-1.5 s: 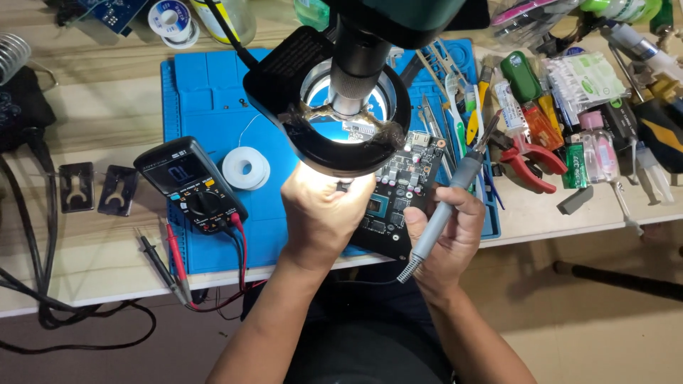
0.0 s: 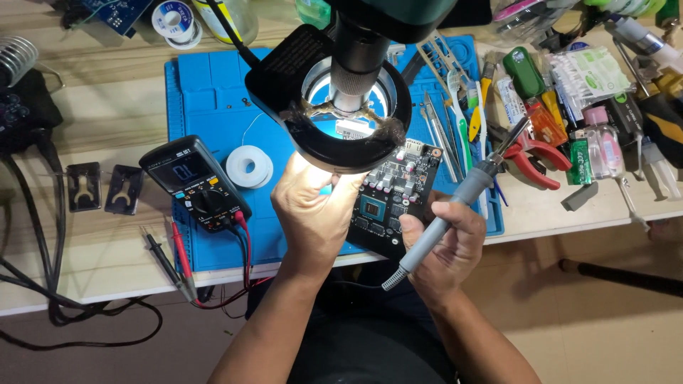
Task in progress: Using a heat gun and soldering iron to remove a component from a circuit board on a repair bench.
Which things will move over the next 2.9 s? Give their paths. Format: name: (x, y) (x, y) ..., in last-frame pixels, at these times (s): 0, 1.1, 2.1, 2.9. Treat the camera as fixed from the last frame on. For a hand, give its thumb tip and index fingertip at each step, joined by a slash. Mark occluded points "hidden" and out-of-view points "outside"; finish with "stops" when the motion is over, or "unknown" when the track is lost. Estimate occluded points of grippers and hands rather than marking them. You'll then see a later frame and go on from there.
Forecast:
black graphics card circuit board: (386, 196) (385, 201) (394, 194) (416, 225)
gray soldering iron: (461, 198) (466, 210) (470, 199) (465, 261)
left hand: (358, 162)/(348, 153) (365, 162)/(347, 168) (341, 165)/(330, 166) (326, 208)/(336, 203)
right hand: (408, 217)/(441, 211) (401, 228)/(431, 227) (415, 207)/(449, 200) (429, 273)/(419, 271)

